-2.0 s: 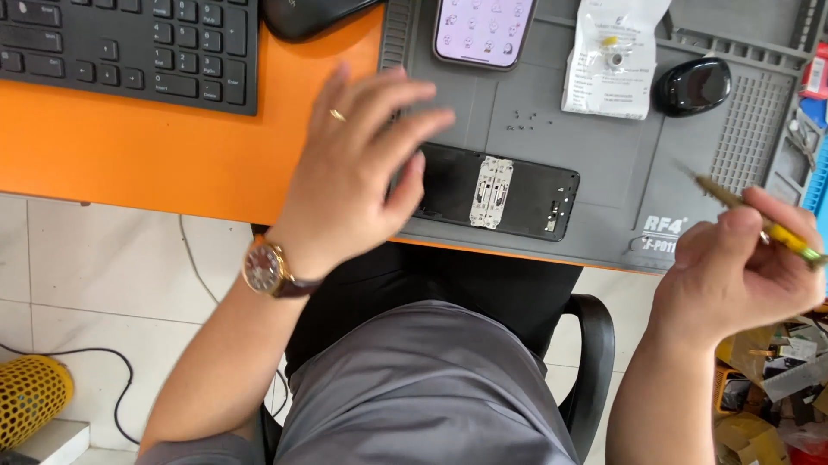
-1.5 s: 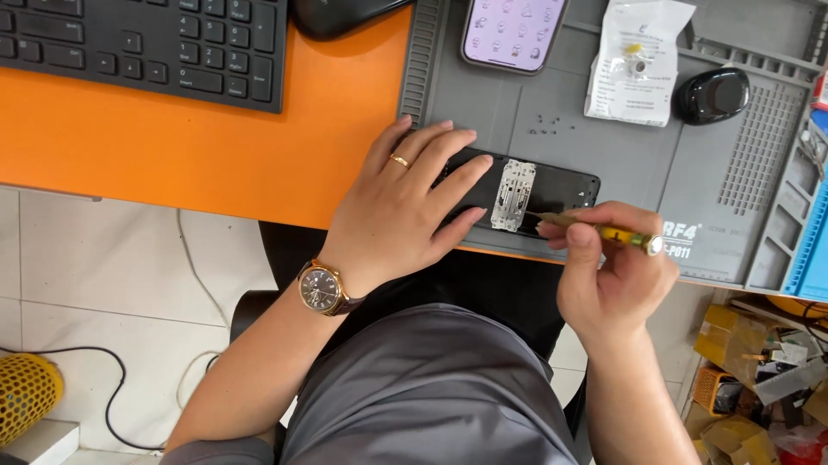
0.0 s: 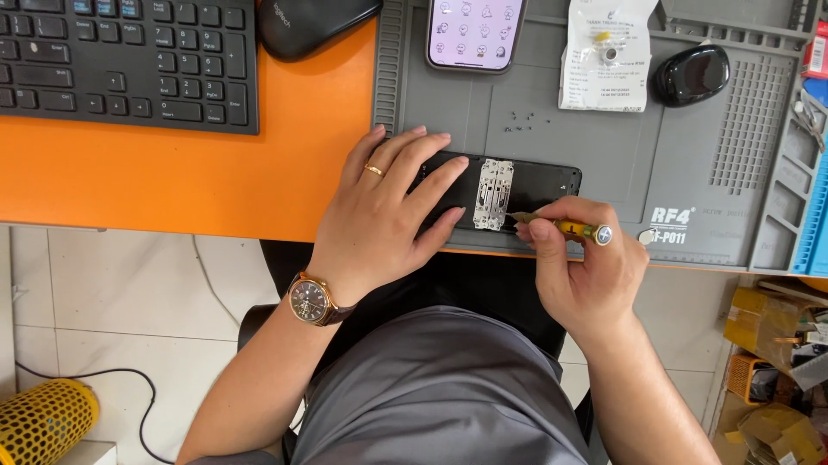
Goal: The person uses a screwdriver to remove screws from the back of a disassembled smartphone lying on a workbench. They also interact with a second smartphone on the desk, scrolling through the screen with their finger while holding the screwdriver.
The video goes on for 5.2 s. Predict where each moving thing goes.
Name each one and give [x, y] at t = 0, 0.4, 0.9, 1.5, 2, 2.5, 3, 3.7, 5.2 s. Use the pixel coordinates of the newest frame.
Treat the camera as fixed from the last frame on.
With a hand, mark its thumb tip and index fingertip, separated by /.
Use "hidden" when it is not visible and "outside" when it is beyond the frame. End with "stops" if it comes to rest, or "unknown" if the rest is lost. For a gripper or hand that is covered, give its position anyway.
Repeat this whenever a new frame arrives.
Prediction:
yellow and brass precision screwdriver: [563, 226] [564, 236] [551, 244] [554, 221] [560, 221] [555, 224] [578, 227] [678, 198] [658, 192]
tiny dark screw: hidden hidden hidden hidden hidden hidden [492, 228] [513, 115] [501, 102]
left hand: [459, 203]/[459, 163] [457, 201]/[459, 164] [459, 205]/[459, 165] [465, 208]/[483, 192] [468, 212]/[478, 199] [469, 217]/[480, 202] [490, 222]/[483, 222] [486, 121]/[503, 111] [388, 87]/[448, 9]
right hand: [544, 213]/[550, 213] [552, 225]/[555, 222] [522, 224]/[533, 236] [526, 239]/[522, 242] [497, 243]/[524, 232] [528, 234]/[527, 241] [549, 238]/[544, 239] [667, 184]/[674, 188] [654, 176]/[658, 183]

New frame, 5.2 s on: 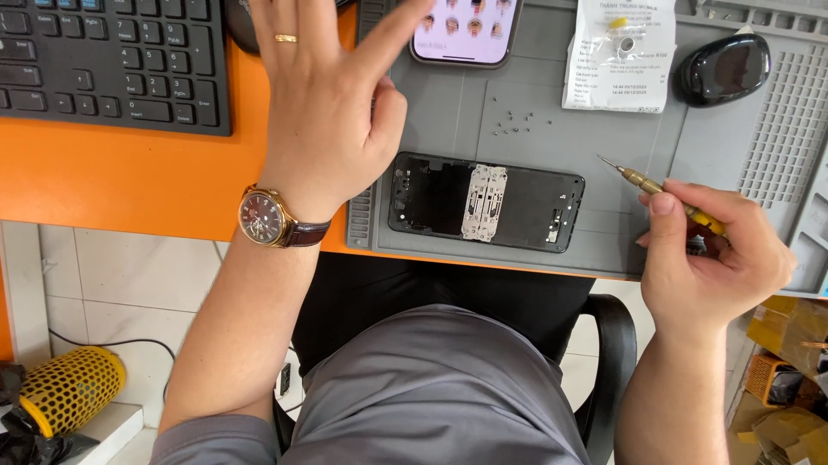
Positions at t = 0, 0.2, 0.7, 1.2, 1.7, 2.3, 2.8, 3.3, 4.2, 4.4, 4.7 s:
left hand: [366, 81]/outside [373, 79]/[438, 5] [377, 76]/[442, 7] [371, 76]/outside [383, 85]/[447, 47] [381, 85]/[445, 28] [379, 85]/outside [374, 82]/[435, 11] [371, 90]/[448, 19] [376, 87]/[446, 24] [377, 80]/[453, 33]

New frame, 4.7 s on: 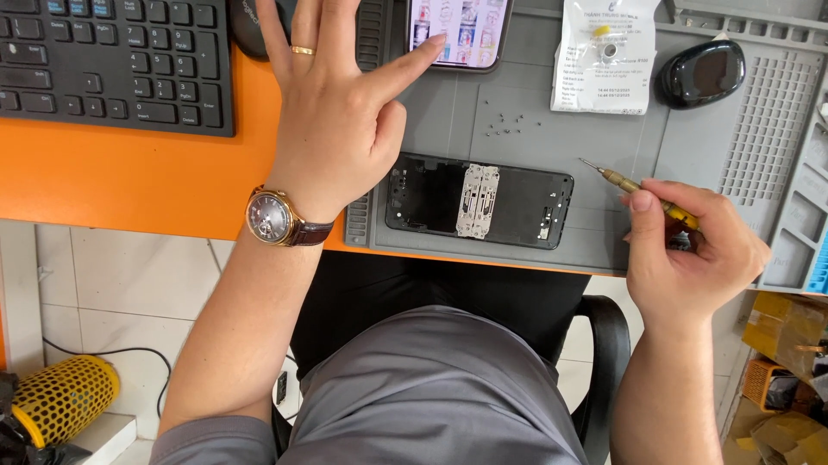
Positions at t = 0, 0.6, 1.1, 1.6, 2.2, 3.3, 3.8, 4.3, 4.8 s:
left hand: [374, 85]/[446, 40] [364, 82]/[422, 1] [371, 89]/[436, 34] [373, 89]/[431, 42] [366, 82]/[419, 7] [381, 93]/[442, 63] [368, 86]/outside [384, 84]/[427, 1] [395, 90]/[451, 48]

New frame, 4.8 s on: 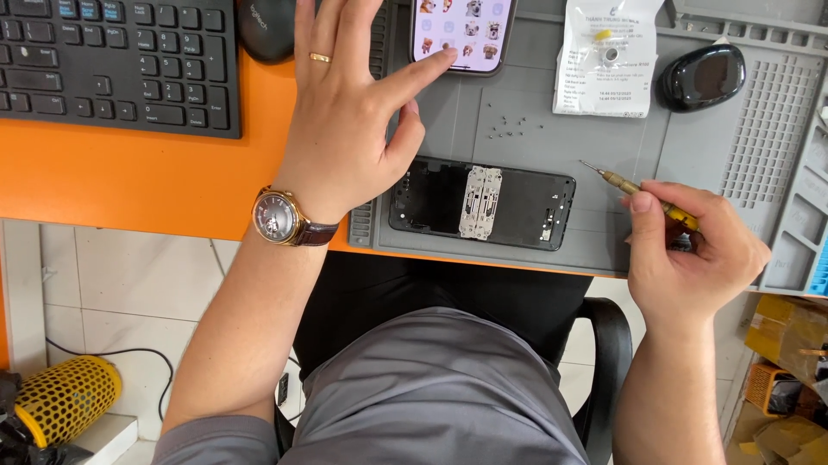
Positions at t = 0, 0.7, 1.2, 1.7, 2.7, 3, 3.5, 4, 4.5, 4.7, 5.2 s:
yellow and brass precision screwdriver: [652, 201] [649, 202] [650, 202] [649, 204] [646, 202] [645, 202] [644, 202] [644, 203] [646, 202] [645, 202] [705, 224]
left hand: [400, 93]/[455, 52] [411, 101]/[459, 77] [391, 86]/[439, 16] [416, 48]/outside [389, 91]/[435, 16] [389, 83]/outside [392, 86]/[440, 18] [416, 100]/[468, 26] [402, 93]/[441, 1] [400, 102]/[436, 26] [478, 225]/[487, 171]
right hand: [649, 187]/[648, 188] [649, 187]/[647, 190] [648, 186]/[646, 190] [643, 188]/[647, 193] [646, 187]/[645, 193] [644, 186]/[643, 192] [641, 187]/[643, 191] [639, 186]/[643, 191] [643, 186]/[642, 192] [641, 188]/[643, 192] [684, 196]/[723, 198]

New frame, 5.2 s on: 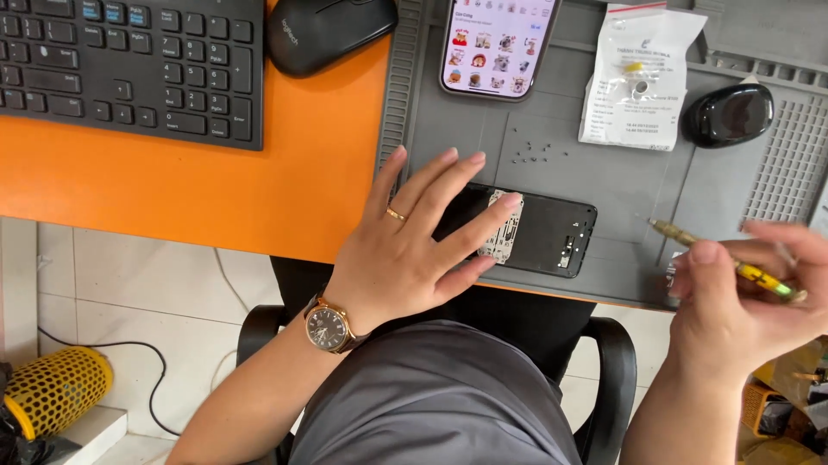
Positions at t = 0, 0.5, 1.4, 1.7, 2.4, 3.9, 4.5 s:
yellow and brass precision screwdriver: [727, 262] [723, 186] [666, 174] [668, 192] [606, 225] [609, 195] [665, 211]
left hand: [499, 250]/[514, 200] [492, 251]/[510, 217] [490, 246]/[505, 212] [489, 246]/[501, 217] [489, 244]/[498, 218] [496, 208]/[503, 189] [503, 164]/[502, 169]
right hand: [707, 233]/[747, 238] [716, 177]/[715, 170] [653, 157]/[660, 160] [654, 176]/[654, 181] [587, 212]/[596, 209] [581, 211]/[557, 213] [650, 199]/[643, 201]

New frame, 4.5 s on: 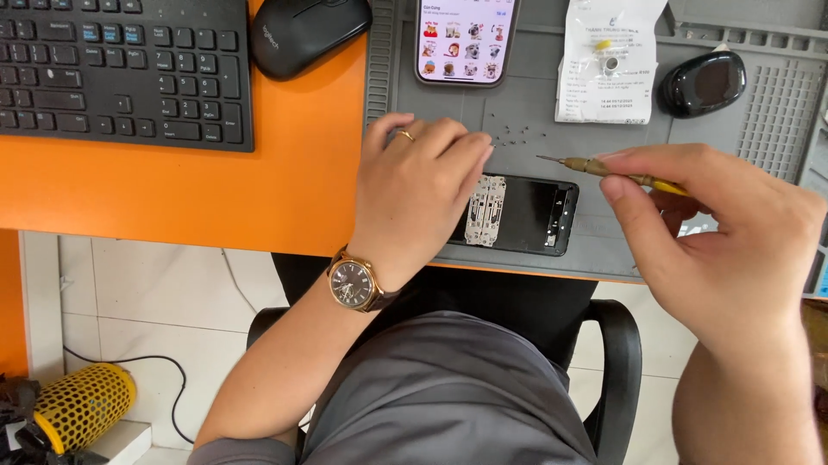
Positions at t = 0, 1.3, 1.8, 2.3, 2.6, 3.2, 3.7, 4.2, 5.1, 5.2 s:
yellow and brass precision screwdriver: [634, 177] [568, 185] [569, 178] [558, 177] [549, 179] [571, 187] [621, 208] [577, 215] [553, 187] [547, 184]
tiny dark screw: [492, 143] [474, 135] stops
tiny dark screw: hidden hidden hidden hidden hidden [500, 189] [480, 122] [468, 128] stops
left hand: [479, 147]/[479, 153] [469, 208]/[470, 179] [465, 208]/[468, 180] [464, 207]/[465, 179] [464, 209]/[464, 178] [486, 183]/[481, 188] [459, 132]/[477, 116] [466, 213]/[470, 193] [453, 215]/[462, 192] [453, 214]/[464, 192]
right hand: [619, 167]/[612, 170] [535, 185]/[539, 194] [520, 175]/[555, 196] [513, 177]/[558, 219] [518, 183]/[480, 123] [545, 193]/[525, 201] [604, 191]/[601, 209] [547, 198]/[555, 217] [521, 175]/[546, 212] [543, 209]/[498, 190]

